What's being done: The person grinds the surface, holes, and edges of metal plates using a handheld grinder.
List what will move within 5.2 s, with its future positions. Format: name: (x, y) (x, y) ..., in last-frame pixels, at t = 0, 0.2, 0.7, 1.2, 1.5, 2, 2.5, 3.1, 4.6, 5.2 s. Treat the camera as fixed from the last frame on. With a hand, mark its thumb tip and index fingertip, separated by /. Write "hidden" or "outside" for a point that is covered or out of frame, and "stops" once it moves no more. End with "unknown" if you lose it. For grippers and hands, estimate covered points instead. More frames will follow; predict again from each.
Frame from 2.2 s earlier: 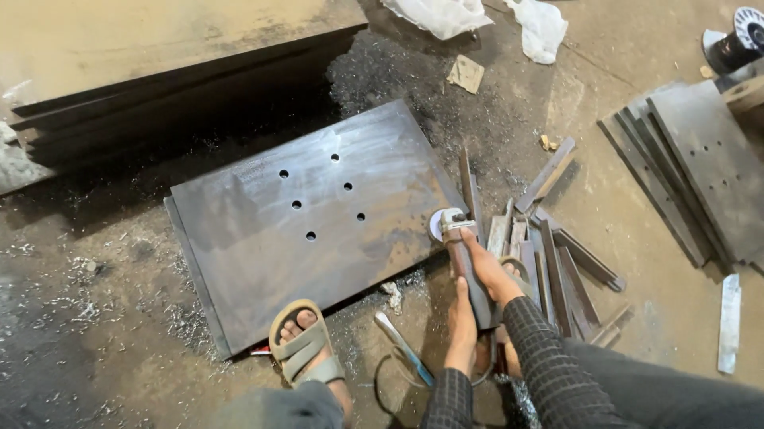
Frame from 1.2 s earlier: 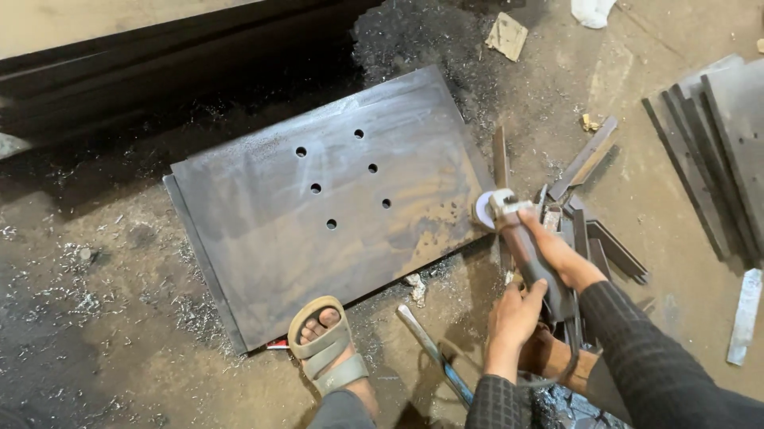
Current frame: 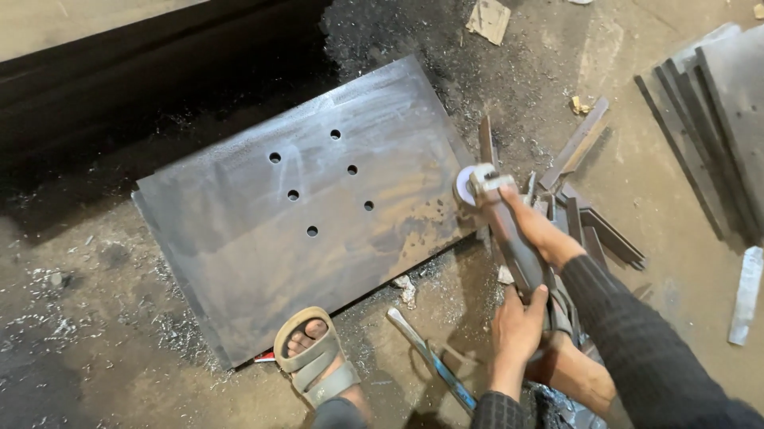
handheld angle grinder: (503, 226) (484, 190) (505, 258) (488, 205) (507, 264) (473, 207) (505, 251) (503, 240) (498, 266) (412, 282)
left hand: (543, 287)/(521, 287) (546, 278)/(512, 273) (530, 286)/(495, 281) (523, 275)/(490, 266) (522, 291)/(497, 290) (508, 282)/(479, 276) (512, 288)/(489, 283) (525, 290)/(498, 296) (510, 292)/(500, 298) (412, 316)/(432, 311)
right hand: (508, 189)/(493, 216) (488, 153)/(477, 184) (515, 229)/(501, 245) (493, 169)/(479, 192) (519, 237)/(509, 248) (480, 173)/(466, 198) (517, 219)/(502, 235) (512, 213)/(496, 242) (512, 244)/(516, 257) (416, 278)/(422, 294)

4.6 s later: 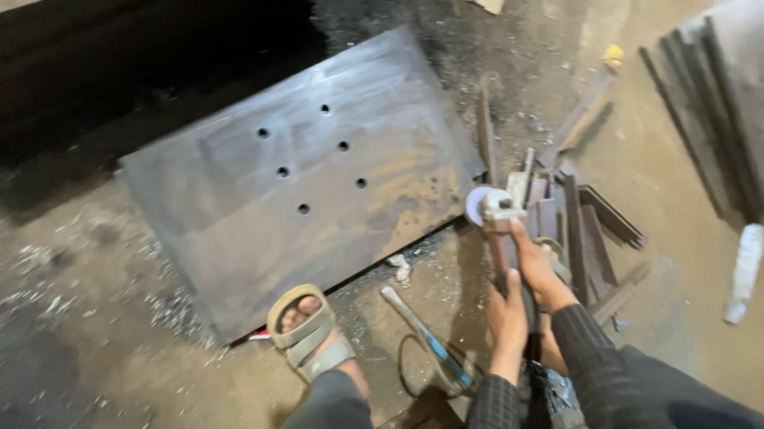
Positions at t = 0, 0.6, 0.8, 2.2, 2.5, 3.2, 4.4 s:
handheld angle grinder: (501, 247) (414, 260) (376, 278) (473, 244) (422, 263) (485, 252) (487, 266)
left hand: (512, 273)/(501, 278) (414, 293)/(434, 289) (380, 304)/(398, 290) (456, 287)/(443, 286) (417, 293)/(424, 284) (475, 291)/(465, 281) (489, 297)/(461, 292)
right hand: (517, 225)/(520, 238) (417, 257)/(423, 272) (378, 285)/(388, 288) (481, 222)/(473, 237) (425, 261)/(419, 254) (493, 223)/(480, 237) (510, 239)/(481, 257)

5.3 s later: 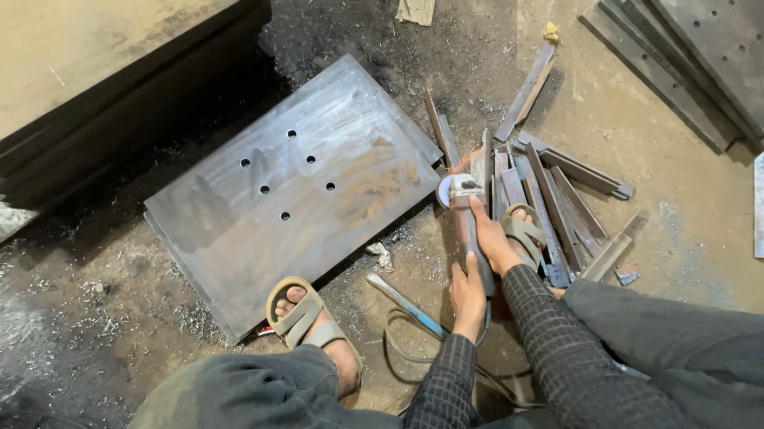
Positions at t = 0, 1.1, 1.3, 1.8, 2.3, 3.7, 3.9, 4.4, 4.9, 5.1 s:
handheld angle grinder: (468, 226) (464, 227) (443, 230) (401, 247) (415, 247) (388, 246) (442, 211) (369, 220) (436, 192) (415, 197)
left hand: (470, 256)/(457, 262) (467, 254)/(457, 259) (436, 260)/(448, 256) (401, 274)/(427, 277) (412, 279)/(435, 277) (392, 271)/(406, 266) (431, 235)/(443, 255) (376, 249)/(392, 240) (422, 215)/(433, 236) (407, 222)/(424, 236)
right hand: (475, 199)/(467, 229) (471, 198)/(466, 226) (438, 214)/(442, 219) (390, 232)/(404, 244) (405, 238)/(416, 248) (382, 231)/(391, 241) (440, 187)/(443, 212) (355, 203)/(373, 218) (430, 161)/(437, 194) (408, 168)/(418, 199)

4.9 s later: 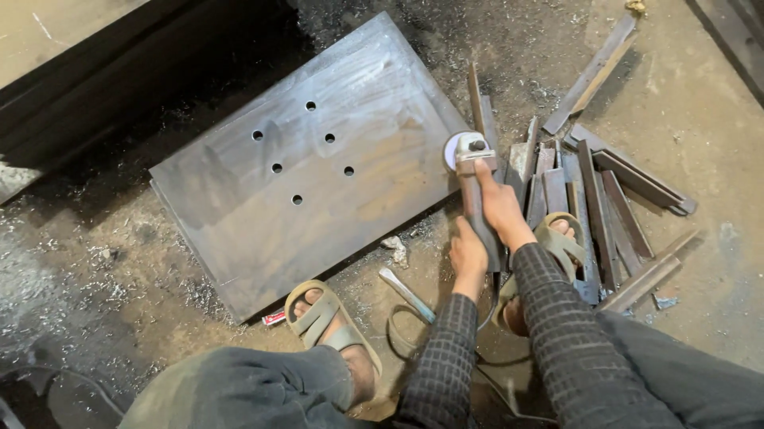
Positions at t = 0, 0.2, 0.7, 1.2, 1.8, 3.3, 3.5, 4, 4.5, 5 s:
handheld angle grinder: (475, 194) (451, 197) (378, 239) (452, 214) (446, 159) (406, 193) (373, 237) (447, 171) (419, 181) (398, 218)
left hand: (454, 217)/(461, 237) (437, 223)/(452, 236) (375, 270)/(396, 260) (438, 242)/(453, 248) (433, 186)/(453, 204) (426, 286)/(407, 262) (397, 417)/(379, 394) (340, 414)/(321, 400) (360, 403)/(333, 366) (373, 415)/(344, 369)
right hand: (477, 164)/(475, 196) (449, 170)/(453, 200) (361, 227)/(387, 236) (432, 227)/(477, 184) (428, 166)/(461, 113) (402, 214)/(406, 153) (386, 255)/(365, 203) (433, 183)/(443, 118) (413, 198)/(417, 138) (398, 237)/(393, 176)

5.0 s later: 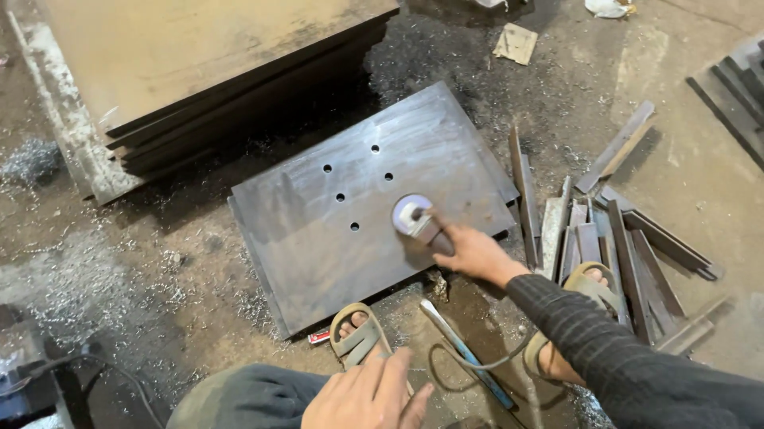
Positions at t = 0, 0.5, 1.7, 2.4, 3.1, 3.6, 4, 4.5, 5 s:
handheld angle grinder: (438, 240) (496, 214) (494, 214) (489, 229) (452, 253) (478, 246) (501, 254) (431, 282) (438, 284)
left hand: (424, 393)/(400, 351) (412, 387)/(391, 349) (407, 385)/(396, 345) (479, 251)/(453, 253) (440, 271)/(451, 262) (473, 278)/(483, 275) (480, 281)/(484, 302) (429, 310)/(458, 304) (431, 319)/(452, 324)
right hand: (437, 256)/(436, 202) (480, 219)/(509, 194) (478, 225)/(510, 186) (472, 237)/(502, 214) (448, 262)/(472, 229) (466, 251)/(504, 225) (480, 255)/(519, 239) (419, 299)/(438, 260) (428, 292)/(444, 259)

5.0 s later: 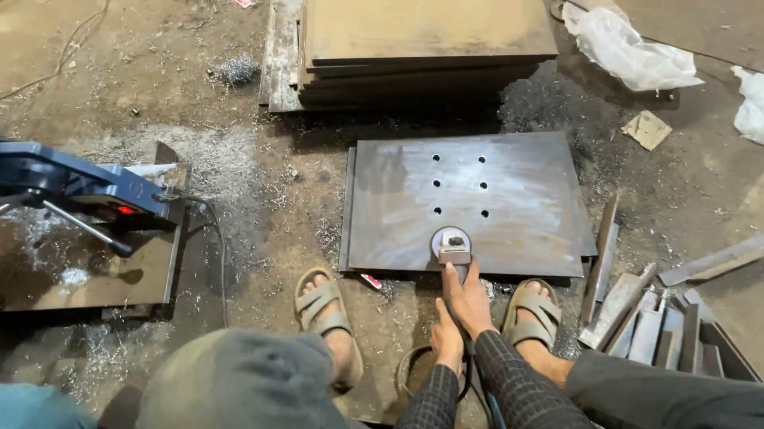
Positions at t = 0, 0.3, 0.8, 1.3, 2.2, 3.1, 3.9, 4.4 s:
handheld angle grinder: (457, 274) (421, 244) (418, 168) (435, 161) (487, 192) (469, 250) (537, 271) (486, 257)
left hand: (437, 299)/(449, 321) (408, 273)/(433, 285) (420, 203)/(437, 220) (496, 234)/(505, 246) (478, 233)/(494, 255) (455, 271)/(473, 280) (521, 282)/(518, 300) (476, 280)/(495, 298)
right hand: (449, 266)/(473, 255) (405, 239)/(431, 222) (399, 168)/(418, 143) (440, 173)/(427, 143) (469, 189)/(496, 173) (456, 249)/(492, 231) (524, 260)/(562, 262) (475, 257)/(512, 240)

